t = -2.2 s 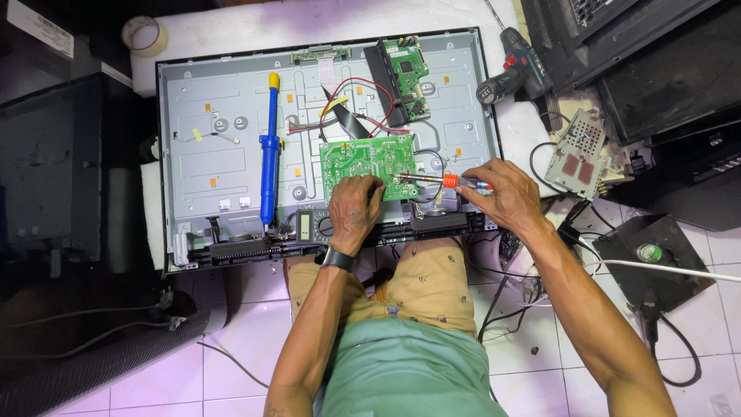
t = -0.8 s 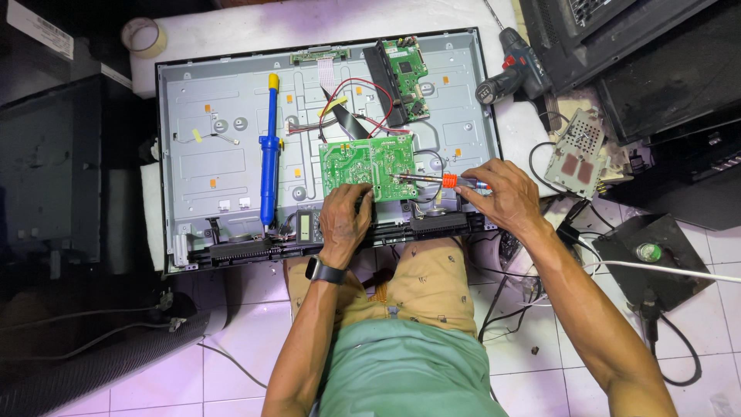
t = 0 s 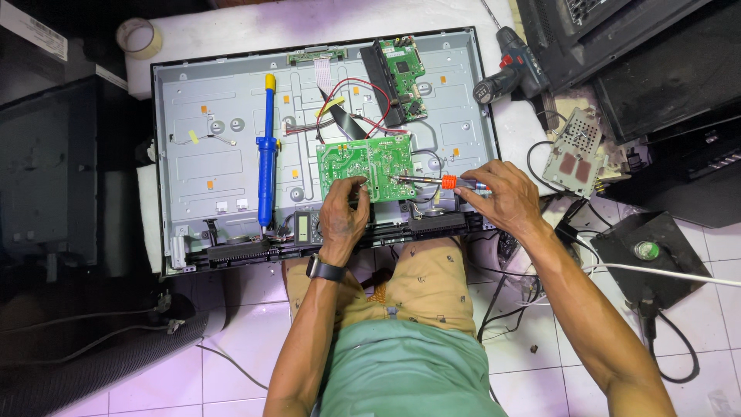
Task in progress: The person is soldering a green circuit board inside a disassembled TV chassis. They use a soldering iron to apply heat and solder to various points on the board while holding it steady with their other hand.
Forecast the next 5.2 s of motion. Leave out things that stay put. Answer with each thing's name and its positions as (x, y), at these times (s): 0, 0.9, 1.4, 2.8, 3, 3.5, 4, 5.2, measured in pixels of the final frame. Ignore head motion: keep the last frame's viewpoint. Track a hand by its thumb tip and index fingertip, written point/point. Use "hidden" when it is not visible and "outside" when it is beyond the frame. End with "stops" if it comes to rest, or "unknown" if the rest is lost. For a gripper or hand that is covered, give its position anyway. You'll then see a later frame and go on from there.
left hand: (361, 188)/(363, 181) (372, 188)/(375, 183) (373, 188)/(378, 184) (374, 184)/(378, 182) (377, 185)/(380, 181) (376, 181)/(379, 176) (372, 193)/(373, 188) (373, 197)/(381, 187)

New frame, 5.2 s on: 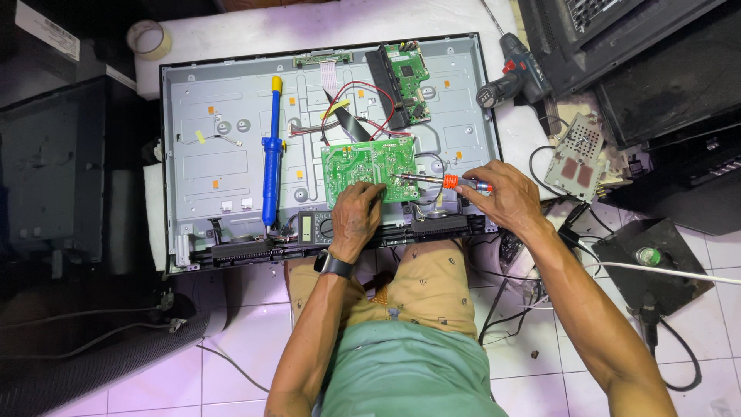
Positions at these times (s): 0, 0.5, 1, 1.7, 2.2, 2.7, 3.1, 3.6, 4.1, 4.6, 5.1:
left hand: (377, 199)/(385, 189) (380, 194)/(388, 187) (374, 193)/(382, 183) (378, 193)/(388, 185) (379, 188)/(386, 179) (367, 184)/(369, 179) (378, 192)/(382, 189) (380, 191)/(384, 184) (381, 190)/(387, 183) (376, 189)/(381, 178) (367, 189)/(374, 181)

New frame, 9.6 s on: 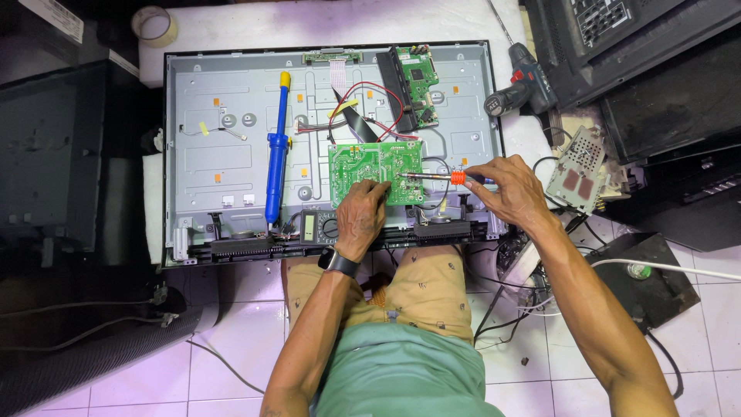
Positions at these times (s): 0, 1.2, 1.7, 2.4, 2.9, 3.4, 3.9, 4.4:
left hand: (381, 196)/(389, 187) (384, 192)/(394, 187) (378, 186)/(386, 179) (381, 195)/(389, 186) (382, 191)/(391, 184) (376, 184)/(380, 179) (341, 191)/(349, 184) (326, 186)/(333, 176)

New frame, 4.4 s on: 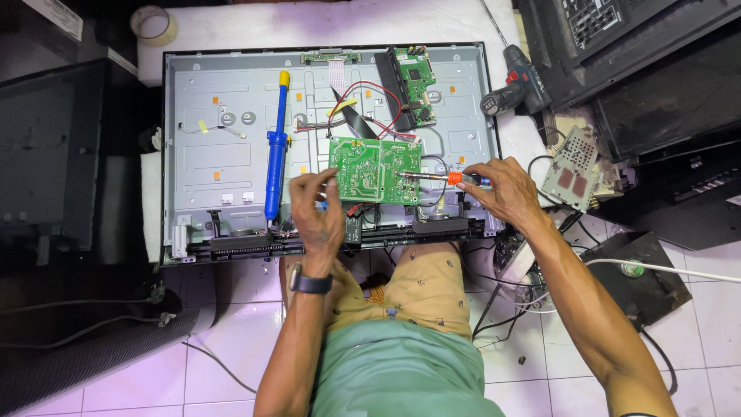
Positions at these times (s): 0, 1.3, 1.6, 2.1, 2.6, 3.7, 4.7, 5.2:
left hand: (328, 180)/(335, 170) (380, 186)/(377, 176) (379, 187)/(378, 180) (378, 184)/(377, 185) stops
right hand: (464, 186)/(466, 175) (457, 199)/(466, 190) (459, 198)/(465, 189) stops

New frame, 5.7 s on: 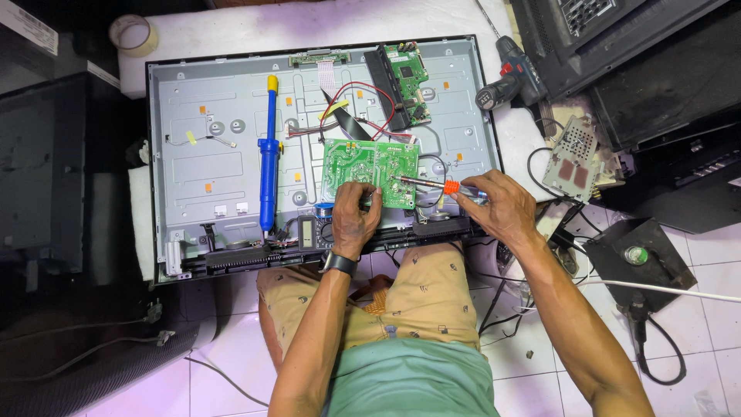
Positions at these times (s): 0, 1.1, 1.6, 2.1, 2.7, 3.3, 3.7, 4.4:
right hand: (458, 195)/(466, 188) (458, 198)/(464, 188) (458, 198)/(463, 187) (456, 201)/(461, 191) (451, 212)/(459, 202) (451, 209)/(459, 199) (452, 209)/(460, 200) (459, 211)/(466, 201)

